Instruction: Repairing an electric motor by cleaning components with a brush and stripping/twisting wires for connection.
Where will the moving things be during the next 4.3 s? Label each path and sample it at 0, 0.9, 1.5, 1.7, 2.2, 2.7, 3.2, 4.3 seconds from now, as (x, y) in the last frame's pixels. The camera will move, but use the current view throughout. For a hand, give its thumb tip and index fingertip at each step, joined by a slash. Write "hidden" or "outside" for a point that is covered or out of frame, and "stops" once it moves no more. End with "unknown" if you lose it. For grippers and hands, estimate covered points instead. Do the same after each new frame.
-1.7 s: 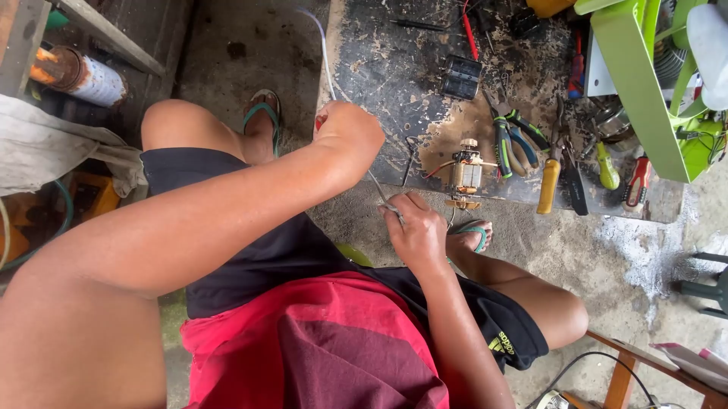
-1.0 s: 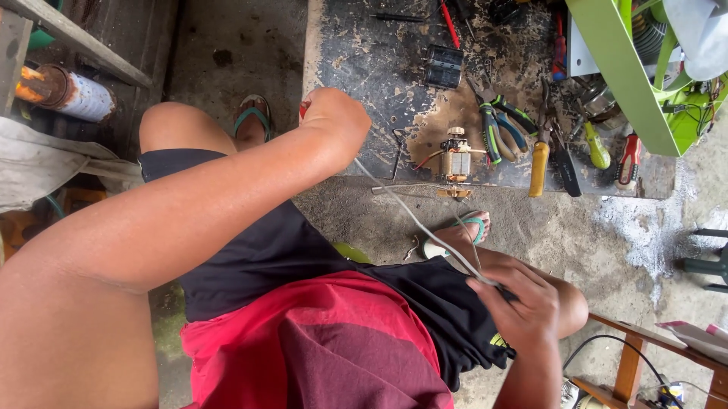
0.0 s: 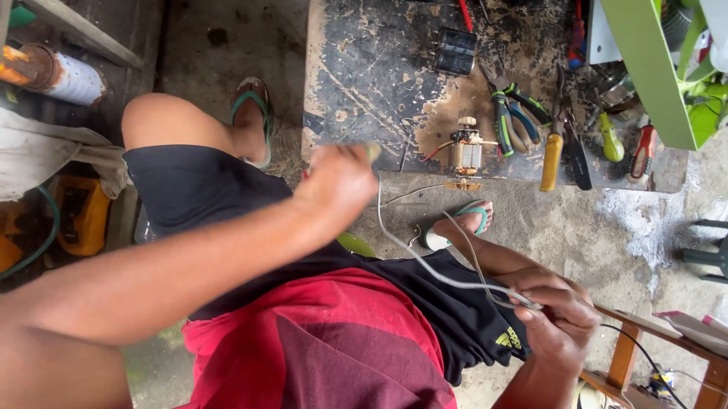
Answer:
green paintbrush with red tip: (369, 153) (322, 70) (319, 175) (290, 144) (323, 152) (361, 143) hidden (352, 118)
gray electrical cord: (455, 283) (539, 225) (488, 217) (454, 162) (361, 129) (361, 113) (361, 88) (522, 295)
left hand: (329, 161)/(366, 145) (304, 85)/(303, 86) (300, 207)/(316, 182) (265, 179)/(282, 151) (293, 178)/(310, 161) (338, 160)/(340, 168) (354, 157)/(353, 163) (339, 110)/(324, 114)
right hand: (517, 315)/(523, 302) (607, 313)/(626, 301) (561, 279)/(581, 268) (508, 218)/(531, 210) (365, 166)/(369, 162) (367, 179)/(373, 177) (370, 172)/(375, 172) (590, 381)/(591, 365)

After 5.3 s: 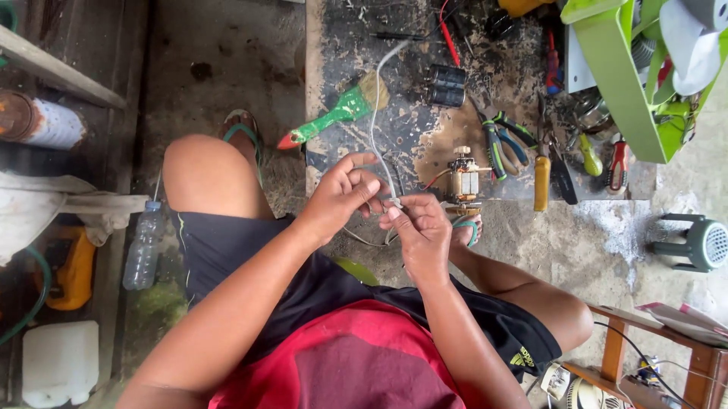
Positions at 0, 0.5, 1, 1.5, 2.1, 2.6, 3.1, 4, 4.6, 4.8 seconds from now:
gray electrical cord: (389, 182) (383, 158) (383, 154) (382, 153) (374, 153) (374, 143) (383, 142) (387, 152) (403, 166) (399, 184)
left hand: (377, 184)/(376, 159) (378, 154)/(370, 147) (377, 148)/(369, 141) (384, 157)/(378, 147) (385, 162)/(381, 154) (388, 157)/(384, 151) (401, 166)/(396, 166) (383, 143)/(383, 148) (399, 159)/(397, 162) (397, 158)/(394, 162)
right hand: (391, 209)/(399, 203) (395, 200)/(412, 188) (394, 189)/(407, 184) (403, 183)/(413, 176) (399, 184)/(406, 174) (393, 173)/(406, 165) (401, 169)/(402, 167) (396, 185)/(395, 186) (413, 198)/(406, 201) (410, 232)/(403, 232)

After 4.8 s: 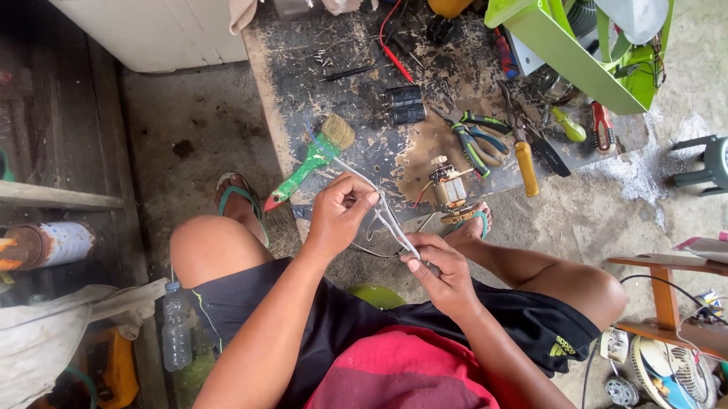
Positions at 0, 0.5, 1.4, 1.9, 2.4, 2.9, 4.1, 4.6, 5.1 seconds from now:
green paintbrush with red tip: (313, 161) (313, 161) (313, 161) (313, 161) (313, 161) (313, 161) (290, 150) (315, 199) (317, 197)
gray electrical cord: (387, 216) (389, 215) (365, 238) (360, 263) (390, 230) (403, 322) (355, 214) (356, 220) (366, 233)
left hand: (377, 192)/(376, 196) (360, 185)/(362, 188) (329, 232)/(325, 239) (332, 247)/(328, 254) (300, 254)/(338, 248) (394, 364)/(381, 370) (262, 160)/(251, 157) (298, 180)/(291, 177) (320, 190)/(309, 183)
right hand: (410, 259)/(404, 261) (415, 250)/(413, 252) (402, 196)/(394, 193) (379, 291)/(378, 211) (466, 217)/(463, 204) (418, 238)/(413, 229) (394, 240)/(390, 236) (393, 244)/(392, 246) (403, 251)/(397, 248)

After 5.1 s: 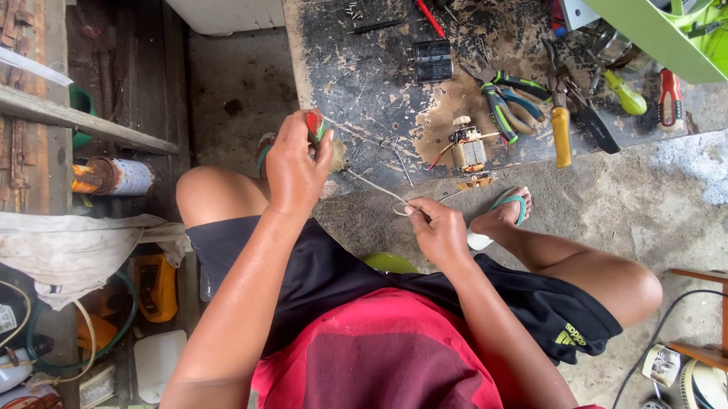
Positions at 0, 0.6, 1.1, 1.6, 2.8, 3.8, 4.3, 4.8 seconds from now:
green paintbrush with red tip: (321, 136) (326, 148) (321, 147) (305, 134) (325, 143) stops
gray electrical cord: (375, 187) (423, 214) (556, 260) hidden (396, 242) hidden hidden (175, 95)
left hand: (326, 132)/(315, 124) (333, 140)/(320, 130) (321, 142)/(311, 140) (303, 123)/(290, 113) (373, 234)/(381, 236) unknown
right hand: (410, 210)/(405, 206) (511, 258)/(509, 253) outside/(724, 368) unknown

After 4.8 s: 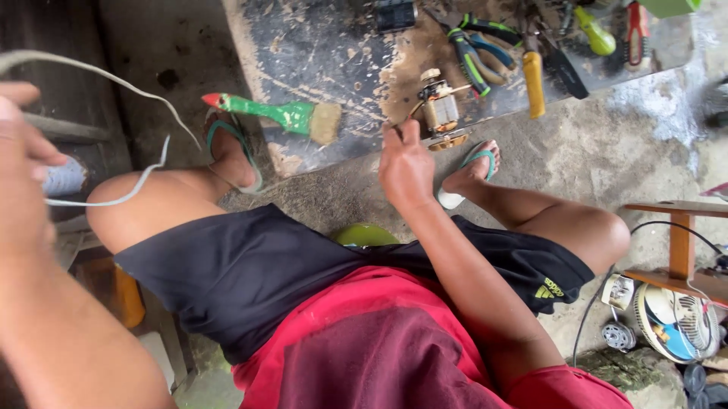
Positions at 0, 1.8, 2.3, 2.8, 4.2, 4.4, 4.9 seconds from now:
green paintbrush with red tip: (276, 114) (276, 114) (276, 114) (276, 114) (266, 149) (207, 132) (212, 145)
gray electrical cord: (68, 62) (100, 84) (150, 59) (293, 81) (206, 122) (247, 145) (266, 148)
right hand: (393, 141)/(388, 124) (332, 225)/(331, 220) (380, 178)/(372, 179) (376, 138)/(368, 146) (291, 160)/(305, 168) (317, 192)/(318, 182) (348, 190)/(350, 178)

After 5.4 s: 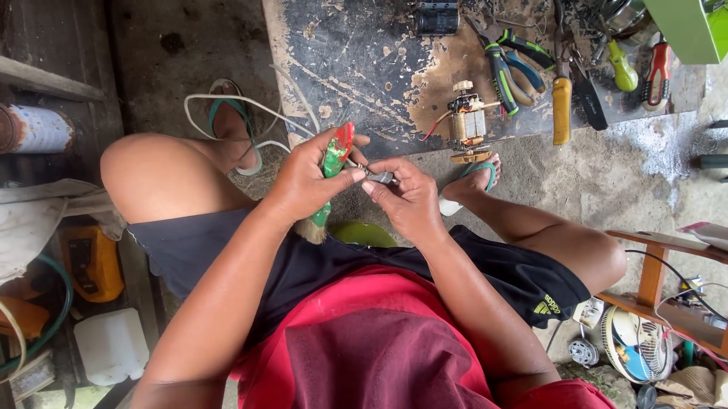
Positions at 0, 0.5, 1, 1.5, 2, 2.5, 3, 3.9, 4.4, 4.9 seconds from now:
green paintbrush with red tip: (328, 180) (290, 155) (273, 148) (270, 141) (267, 130) (318, 122) (314, 110) (318, 112) (317, 98) (308, 80)
gray electrical cord: (267, 110) (343, 139) (351, 137) (342, 128) (321, 132) (296, 76) (366, 136) (522, 101) (511, 72) (494, 125)
left hand: (361, 173)/(365, 138) (312, 123)/(278, 71) (279, 99)/(220, 69) (266, 90)/(230, 69) (229, 81)/(231, 54) (322, 107)/(305, 51) (326, 97)/(316, 77) (328, 99)/(320, 87) (334, 84)/(324, 64) (320, 60)/(311, 43)
right hand: (367, 183)/(373, 167) (406, 182)/(412, 169) (469, 193)/(484, 178) (439, 190)/(454, 176) (377, 161)/(387, 152) (360, 156)/(367, 147) (387, 157)/(395, 145) outside (631, 194)/(643, 195) (403, 152)/(401, 131)

